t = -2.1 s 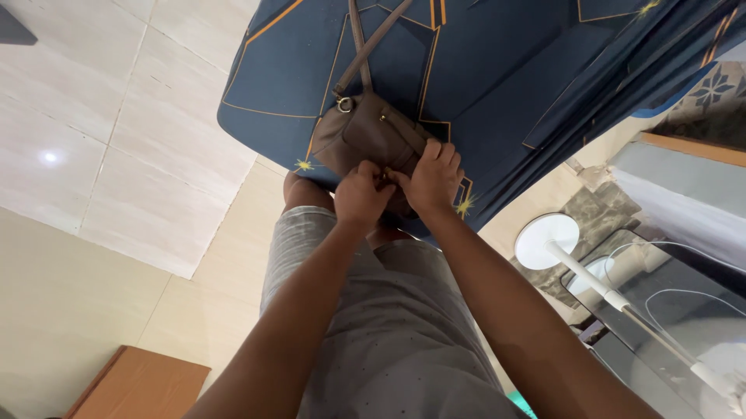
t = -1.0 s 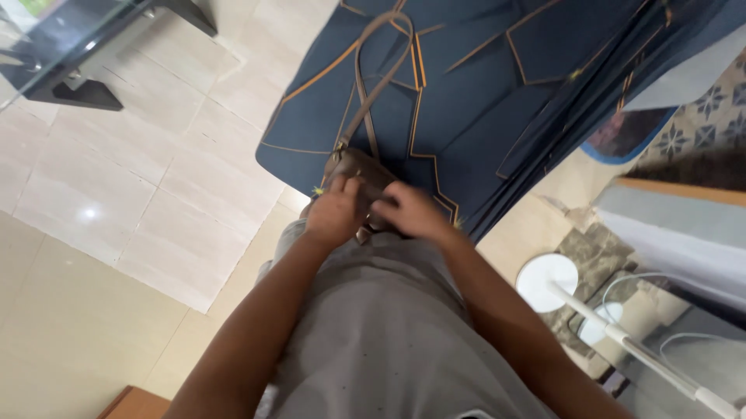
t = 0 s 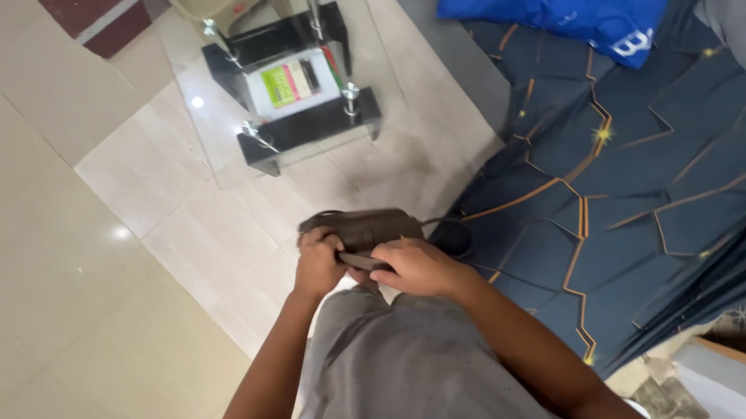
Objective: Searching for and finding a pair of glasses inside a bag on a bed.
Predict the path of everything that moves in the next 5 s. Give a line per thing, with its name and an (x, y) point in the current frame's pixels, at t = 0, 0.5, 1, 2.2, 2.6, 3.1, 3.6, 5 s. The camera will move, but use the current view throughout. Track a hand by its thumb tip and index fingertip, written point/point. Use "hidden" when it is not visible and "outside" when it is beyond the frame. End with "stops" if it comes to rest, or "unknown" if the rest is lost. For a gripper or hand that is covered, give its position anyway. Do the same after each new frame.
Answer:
taupe leather handbag: (364, 235) (317, 147) (310, 101) (299, 66) stops
sofa seat lid with navy patterned cover: (594, 233) (594, 233) (594, 233) (594, 233) (594, 233) (536, 257) (552, 254) outside
left hand: (346, 265)/(341, 246) (271, 141)/(265, 130) (281, 87)/(274, 68) (362, 170)/(371, 155) (415, 235)/(416, 221) (450, 228)/(446, 218) (449, 222)/(442, 219) (504, 214)/(515, 209)
right hand: (373, 275)/(379, 263) (290, 143)/(288, 114) (300, 79)/(295, 55) (422, 254)/(424, 261) (464, 301)/(458, 304) (465, 308)/(446, 297) (476, 303)/(470, 282) (608, 347)/(595, 328)

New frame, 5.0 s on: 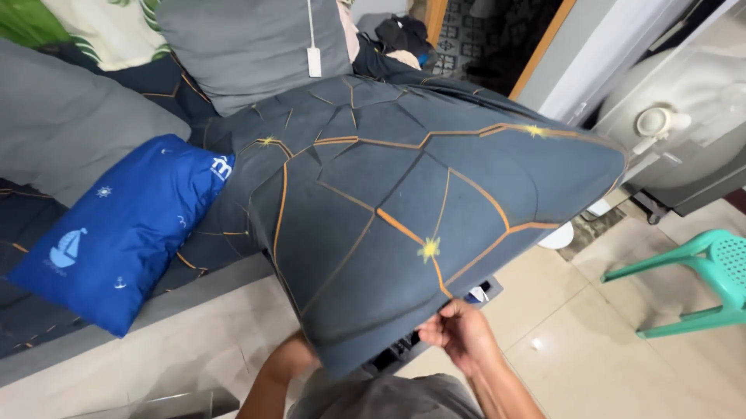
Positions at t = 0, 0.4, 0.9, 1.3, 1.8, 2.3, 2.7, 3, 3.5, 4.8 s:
sofa seat lid with navy patterned cover: (425, 192) (429, 141) (387, 127) (380, 155) (408, 154) (407, 158) (339, 216) stops
left hand: (335, 336)/(337, 318) (301, 229)/(310, 209) (271, 197)/(285, 178) (282, 209)/(295, 193) (351, 271)/(345, 262) (331, 282)/(329, 275) (335, 316)/(330, 307) (340, 353)/(334, 347) outside outside
right hand: (447, 307)/(432, 311) (447, 231)/(435, 225) (435, 193)/(426, 185) (440, 202)/(429, 205) (442, 221)/(430, 216) (388, 257)/(393, 249) (388, 293)/(392, 284) (414, 326)/(418, 320) (467, 406)/(467, 401) outside

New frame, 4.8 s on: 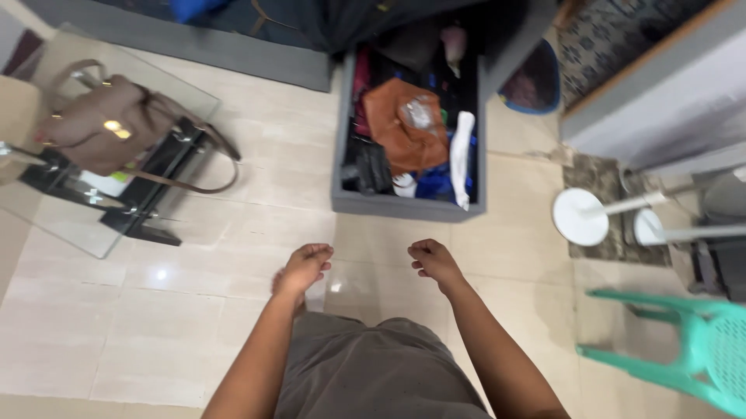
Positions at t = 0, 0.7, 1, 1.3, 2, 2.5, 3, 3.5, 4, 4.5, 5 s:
sofa seat lid with navy patterned cover: (408, 14) (408, 14) (408, 14) (408, 14) (408, 14) (364, 44) (350, 43) (354, 54) (371, 27) outside outside
left hand: (331, 251)/(333, 248) (196, 164)/(203, 167) (201, 96)/(205, 98) (203, 27)/(204, 33) (249, 46)/(246, 36) (259, 45)/(259, 33) (261, 51)/(260, 32) (264, 66)/(256, 46) (235, 25)/(240, 15) outside outside
right hand: (412, 247)/(413, 246) (286, 175)/(296, 174) (290, 116)/(297, 122) (299, 85)/(308, 96) (316, 46)/(332, 55) (321, 52)/(336, 55) (342, 75)/(347, 77) (333, 87)/(336, 92) (347, 133)/(341, 133) outside outside

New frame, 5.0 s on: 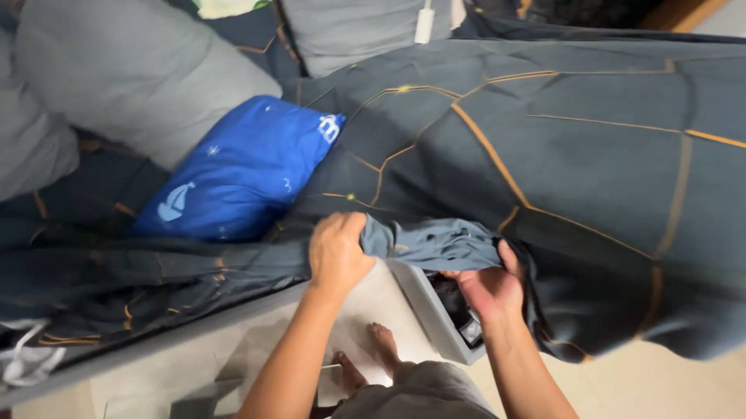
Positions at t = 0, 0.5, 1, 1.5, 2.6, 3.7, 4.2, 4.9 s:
sofa seat lid with navy patterned cover: (571, 186) (609, 176) (643, 186) outside (639, 51) (498, 135) (437, 176) (525, 104)
left hand: (371, 231)/(363, 231) (409, 239)/(408, 209) (475, 296)/(484, 286) (647, 375)/(638, 328) (665, 28)/outside (523, 262)/(522, 250) (530, 251)/(501, 231) (392, 160)/(392, 134)
right hand: (504, 240)/(472, 225) (512, 246)/(504, 229) (574, 270)/(579, 251) (717, 272)/(732, 251) outside (673, 177)/(669, 178) (595, 314)/(590, 313) (564, 240)/(553, 238)

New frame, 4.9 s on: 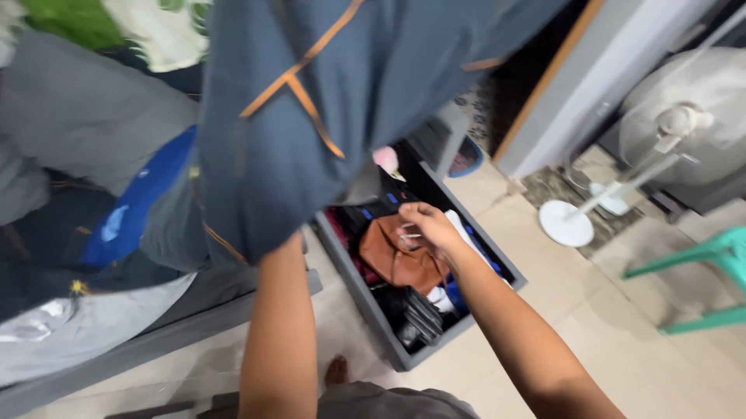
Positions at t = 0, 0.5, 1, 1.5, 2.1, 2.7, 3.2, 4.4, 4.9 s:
sofa seat lid with navy patterned cover: (338, 93) (355, 91) (398, 46) outside outside (371, 23) hidden hidden hidden
left hand: (230, 147)/(240, 129) (138, 156)/(154, 137) (159, 134)/(174, 122) outside outside (331, 195)/(342, 194) (387, 301)/(386, 306) (404, 294)/(399, 295) (416, 261)/(408, 256)
right hand: (403, 209)/(400, 211) (331, 162)/(327, 163) (427, 33)/(409, 21) outside outside (395, 197)/(401, 170) (474, 347)/(480, 336) (451, 309)/(457, 307) (471, 280)/(479, 272)

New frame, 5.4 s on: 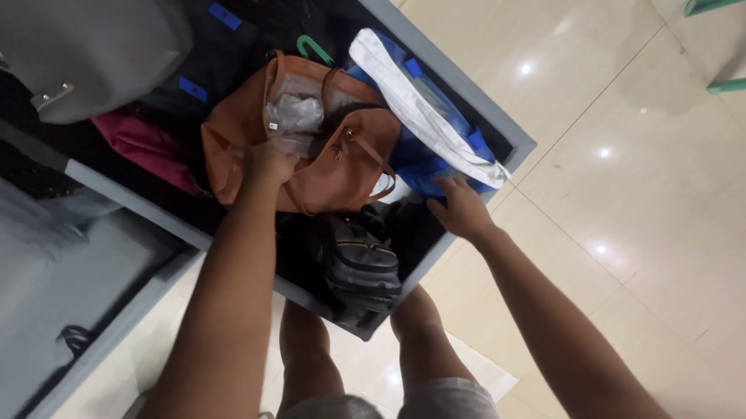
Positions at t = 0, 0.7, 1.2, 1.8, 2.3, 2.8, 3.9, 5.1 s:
orange-brown leather tote bag: (303, 137) (283, 157) (313, 185) (335, 207) (332, 195) (334, 200) (340, 215) (336, 219)
crumpled clear plastic wrap: (296, 113) (296, 113) (296, 113) (296, 113) (296, 113) (330, 189) (302, 230) (306, 217)
left hand: (298, 156)/(282, 134) (264, 256)/(235, 223) (246, 253)/(217, 237) (316, 243)/(321, 216) (325, 241)/(325, 223) (308, 190)/(338, 171) (305, 265)/(303, 260) (303, 250)/(288, 230)
right hand: (431, 203)/(435, 177) (327, 183)/(310, 149) (343, 248)/(343, 242) (311, 292)/(313, 286) (318, 287)/(319, 280) (312, 287)/(316, 287) (321, 217)/(331, 173) (322, 229)/(323, 214)

